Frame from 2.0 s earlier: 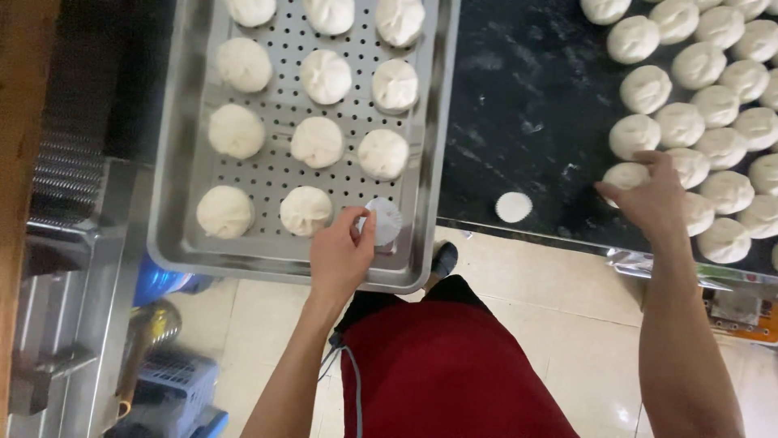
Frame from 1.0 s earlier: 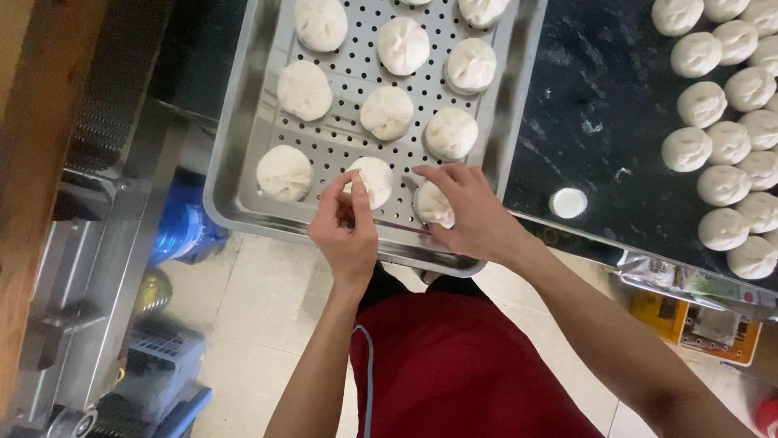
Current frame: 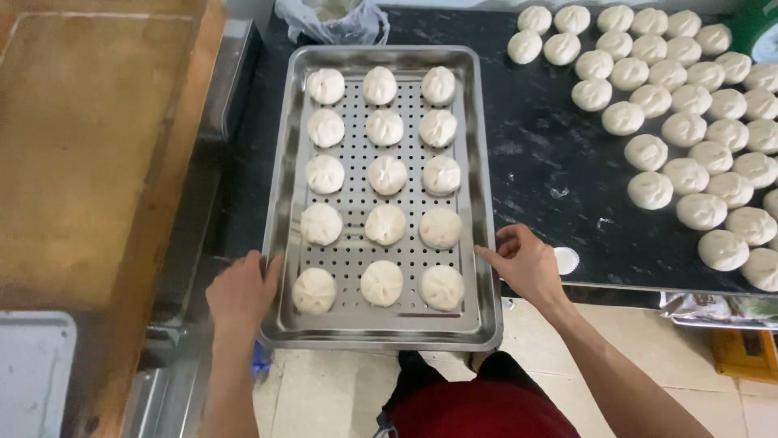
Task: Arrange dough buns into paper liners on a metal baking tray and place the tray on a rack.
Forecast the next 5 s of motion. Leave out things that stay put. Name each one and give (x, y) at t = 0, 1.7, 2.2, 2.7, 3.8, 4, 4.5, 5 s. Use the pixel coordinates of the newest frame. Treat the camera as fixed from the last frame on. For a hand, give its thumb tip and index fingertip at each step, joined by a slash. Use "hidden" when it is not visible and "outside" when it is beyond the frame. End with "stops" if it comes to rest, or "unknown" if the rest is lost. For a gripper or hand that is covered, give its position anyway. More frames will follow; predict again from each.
perforated metal tray: (383, 195) outside outside outside hidden hidden hidden hidden
right hand: (482, 253)/(502, 241) outside outside unknown

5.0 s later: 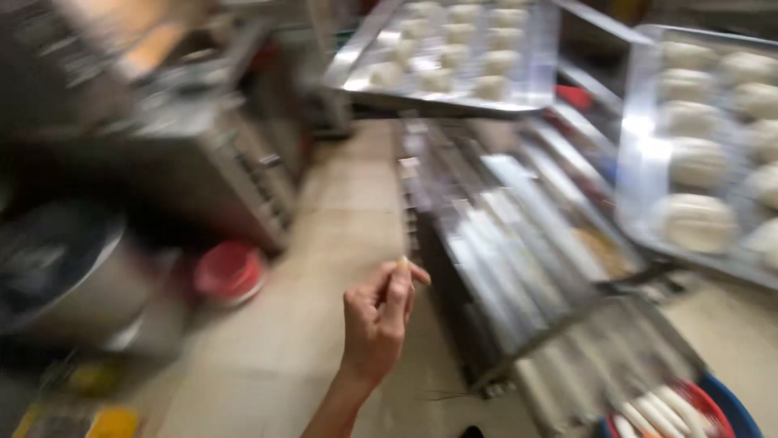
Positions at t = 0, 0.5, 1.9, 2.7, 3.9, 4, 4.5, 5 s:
left hand: (399, 267)/(418, 277) outside unknown
right hand: (723, 158)/(713, 155) (169, 359)/(160, 343) unknown

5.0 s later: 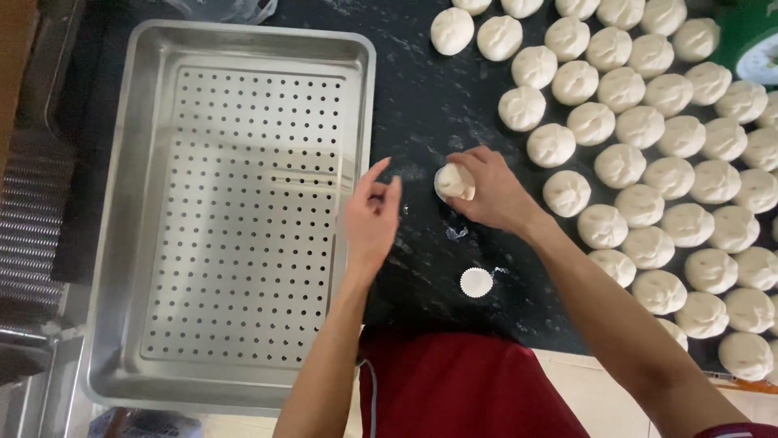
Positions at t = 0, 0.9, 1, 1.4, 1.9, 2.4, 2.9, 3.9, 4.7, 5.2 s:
perforated metal tray: (241, 213) (260, 225) (262, 223) (254, 220) (233, 223) (291, 203) (282, 210) stops
white dough bun: (456, 181) (202, 75) (192, 73) (194, 76) (203, 73) stops
white dough bun: (566, 192) (566, 192) (566, 192) (566, 192) (566, 192) (566, 192) (548, 186) (523, 203) (485, 196) (434, 152)
white paper liner: hidden hidden hidden hidden hidden hidden hidden (488, 216) (472, 213) hidden
left hand: (397, 183)/(385, 160) (120, 319)/(89, 325) (127, 319)/(95, 325) (125, 317)/(87, 325) (111, 308)/(105, 308) (178, 307)/(161, 307) (455, 264)/(453, 263) (483, 225)/(477, 208) (491, 253)/(474, 242) (471, 259)/(464, 264)
right hand: (450, 200)/(450, 159) (183, 101)/(164, 57) (174, 98)/(155, 56) (181, 101)/(155, 60) (306, 144)/(312, 89) (408, 133)/(419, 101) (541, 204)/(563, 165) (518, 235)/(527, 188) (488, 224)/(484, 182) (433, 175)/(430, 137)

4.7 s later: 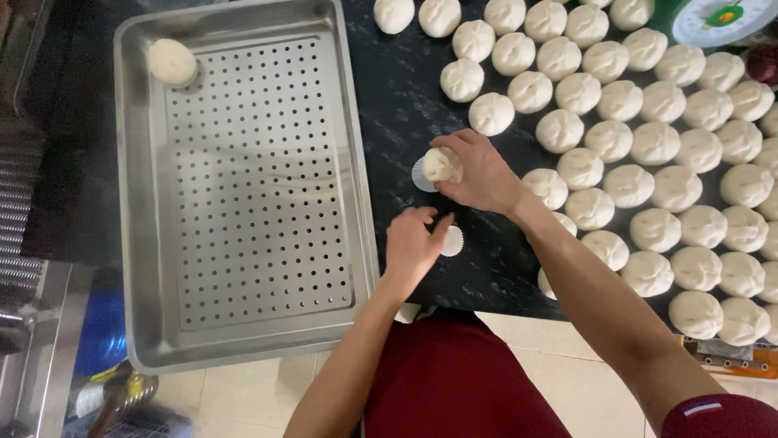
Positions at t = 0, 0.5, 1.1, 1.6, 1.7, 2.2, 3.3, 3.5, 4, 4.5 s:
white dough bun: (440, 164) (393, 128) stops
white dough bun: (491, 113) (491, 113) (485, 112) (485, 125) (483, 141) (441, 198) (404, 175) stops
white dough bun: (543, 190) (543, 190) (543, 190) (543, 190) (543, 190) (543, 190) (535, 188) (536, 193) (533, 191) (460, 210)
left hand: (446, 216)/(432, 208) (430, 225)/(424, 231) (434, 191)/(430, 181) (460, 200)/(441, 168) (466, 204)/(438, 164) (443, 238)/(432, 236) (472, 210)/(473, 202) (483, 213)/(466, 188) (472, 224)/(453, 204) (438, 249)/(429, 246)
right hand: (439, 185)/(433, 145) (389, 145)/(384, 110) (470, 130)/(496, 98) (482, 145)/(491, 106) (477, 159)/(489, 119) (448, 215)/(435, 180) (536, 207)/(533, 169) (539, 214)/(533, 180) (526, 209)/(530, 168) (463, 224)/(449, 192)

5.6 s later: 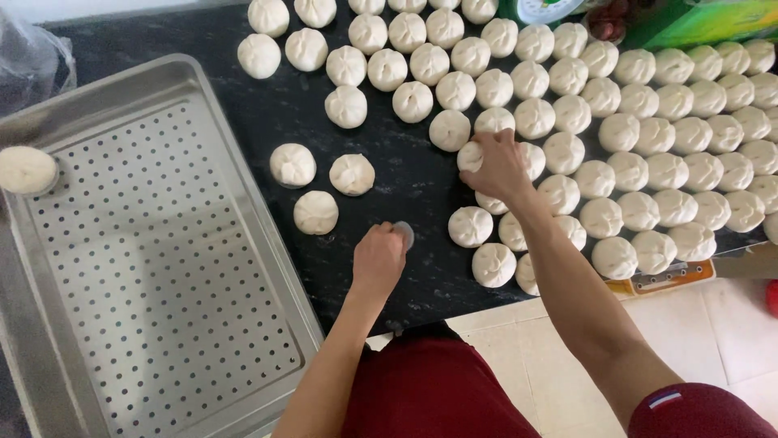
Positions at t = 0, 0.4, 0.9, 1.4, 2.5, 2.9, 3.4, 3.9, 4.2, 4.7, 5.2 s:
white dough bun: (474, 157) (473, 160) (411, 234) (362, 231) (366, 223) stops
white dough bun: (470, 226) (470, 226) (470, 226) (470, 226) (475, 226) (459, 226) (422, 236) (388, 167) (406, 162) stops
white paper liner: hidden hidden hidden hidden hidden hidden hidden hidden (388, 269) (427, 243) (442, 225)
left hand: (400, 239)/(397, 239) (413, 240)/(398, 213) (381, 261)/(361, 242) (362, 280)/(356, 289) (437, 253)/(419, 233) (445, 258)/(422, 213) (367, 275)/(356, 261) (360, 279)/(355, 288) (371, 270)/(370, 279) (423, 247)/(424, 234) (449, 237)/(434, 207)
right hand: (466, 178)/(477, 138) (467, 181)/(470, 144) (413, 256)/(399, 219) (368, 254)/(348, 215) (473, 249)/(466, 211) (455, 248)/(451, 198) (427, 253)/(409, 206) (385, 186)/(375, 138) (458, 183)/(475, 148) (478, 209)/(498, 168) (482, 209)/(494, 170)

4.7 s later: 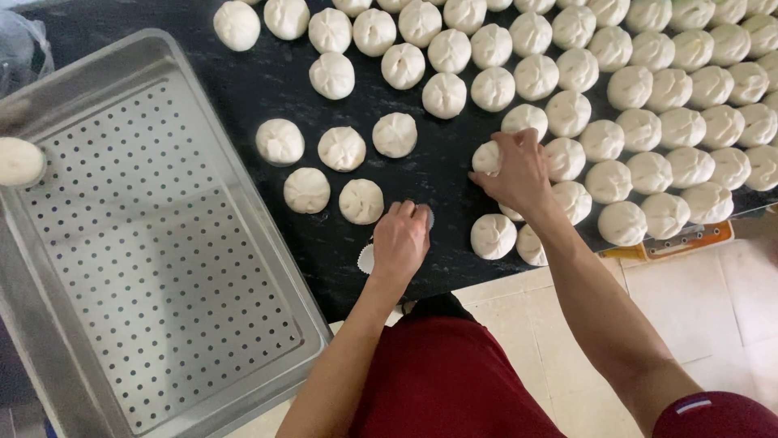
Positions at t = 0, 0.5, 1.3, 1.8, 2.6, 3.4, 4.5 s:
white dough bun: (490, 158) (488, 160) (449, 178) (416, 180) stops
white dough bun: (512, 209) (512, 209) (512, 209) (512, 209) (513, 194) (470, 218) (457, 148)
white paper liner: (423, 218) (439, 198) (425, 186) hidden hidden hidden hidden
left hand: (419, 222)/(420, 208) (447, 210)/(430, 180) (411, 204)/(398, 172) (376, 255)/(364, 248) (413, 242)/(409, 244) (453, 251)/(430, 212) (354, 249)/(353, 259)
right hand: (475, 180)/(496, 136) (476, 180)/(489, 138) (441, 198)/(445, 157) (412, 201)/(407, 158) (493, 209)/(515, 175) (457, 236)/(460, 201) (448, 159)/(460, 123)

